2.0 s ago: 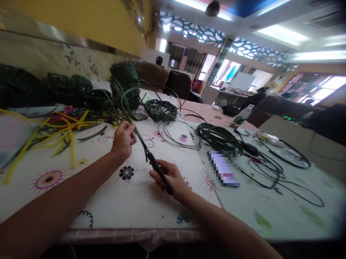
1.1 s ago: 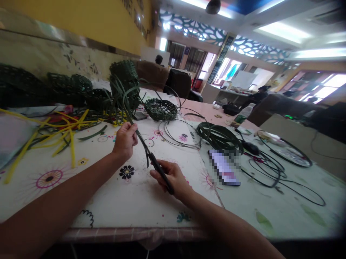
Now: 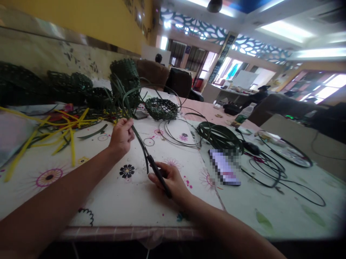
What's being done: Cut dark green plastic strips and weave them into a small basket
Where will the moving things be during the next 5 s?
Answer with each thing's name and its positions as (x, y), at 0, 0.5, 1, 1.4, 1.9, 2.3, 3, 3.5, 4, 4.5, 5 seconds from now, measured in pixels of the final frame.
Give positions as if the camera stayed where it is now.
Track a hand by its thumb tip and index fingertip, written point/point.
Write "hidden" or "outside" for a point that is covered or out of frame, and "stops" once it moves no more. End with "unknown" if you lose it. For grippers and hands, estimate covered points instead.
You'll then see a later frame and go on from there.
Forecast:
black scissors: (156, 171) (158, 172) (158, 172) (157, 174) (159, 175) (159, 174) (160, 173) (162, 177) (166, 178) (165, 179) (167, 178)
long dark green plastic strip: (136, 133) (139, 135) (139, 134) (137, 133) (139, 132) (138, 131) (137, 129) (138, 128) (141, 132) (139, 133) (143, 135)
left hand: (135, 121)/(128, 125) (138, 124)/(132, 128) (138, 124)/(133, 128) (134, 119)/(130, 124) (137, 120)/(131, 125) (137, 118)/(129, 124) (133, 116)/(129, 120) (135, 114)/(129, 120) (142, 121)/(135, 128) (139, 122)/(132, 127) (144, 126)/(137, 131)
right hand: (148, 176)/(148, 171) (149, 174)/(150, 174) (149, 175)/(149, 169) (147, 178)/(148, 173) (148, 178)/(151, 170) (150, 177)/(154, 167) (150, 178)/(150, 166) (150, 181)/(149, 165) (154, 179)/(154, 162) (154, 180)/(153, 170) (156, 178)/(155, 172)

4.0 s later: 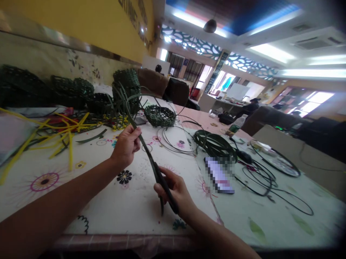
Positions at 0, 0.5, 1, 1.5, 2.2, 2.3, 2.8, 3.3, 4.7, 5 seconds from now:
long dark green plastic strip: (142, 139) (139, 140) (143, 142) (145, 143) (143, 142) (144, 143) stops
left hand: (143, 129)/(136, 134) (140, 129)/(133, 134) (144, 133)/(138, 138) (146, 134)/(140, 139) (142, 133)/(136, 138) (144, 134)/(138, 139) (142, 133)/(137, 137) (145, 135)/(139, 140) (145, 135)/(139, 140) (142, 133)/(137, 138)
right hand: (152, 185)/(152, 168) (152, 186)/(151, 176) (155, 184)/(153, 179) (155, 183)/(154, 168) (153, 185)/(155, 165) (153, 185)/(155, 166) (153, 186)/(152, 178) (154, 185)/(153, 179) (154, 186)/(154, 183) (154, 186)/(153, 179)

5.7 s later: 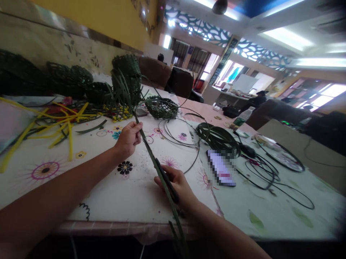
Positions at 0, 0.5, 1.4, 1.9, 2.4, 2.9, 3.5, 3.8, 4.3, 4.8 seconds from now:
right hand: (153, 179)/(155, 177) (155, 178)/(155, 175) (154, 181)/(155, 175) (154, 179)/(154, 167) (154, 182)/(154, 163) (154, 181)/(152, 166) (154, 181)/(155, 163) (154, 182)/(152, 167) (155, 180)/(157, 161) (154, 182)/(154, 165)

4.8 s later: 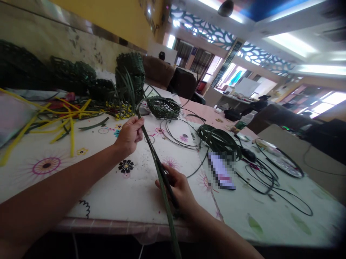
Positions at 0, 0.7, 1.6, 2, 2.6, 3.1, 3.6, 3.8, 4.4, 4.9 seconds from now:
right hand: (155, 182)/(156, 165) (155, 183)/(155, 166) (155, 184)/(155, 165) (156, 182)/(155, 168) (156, 183)/(156, 165) (155, 183)/(154, 171) (156, 182)/(155, 175) (155, 184)/(154, 174) (156, 182)/(155, 172) (155, 181)/(155, 169)

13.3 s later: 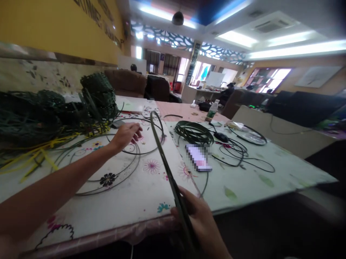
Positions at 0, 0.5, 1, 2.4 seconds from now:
black scissors: (182, 205) (143, 184) (141, 166) (140, 173)
long dark green plastic strip: (159, 144) (122, 144) (114, 138) (114, 141)
left hand: (141, 124)/(143, 130) (119, 131)/(113, 134) (111, 129)/(103, 133) (108, 131)/(101, 135)
right hand: (170, 207)/(168, 191) (135, 188)/(135, 176) (128, 170)/(129, 159) (132, 176)/(132, 161)

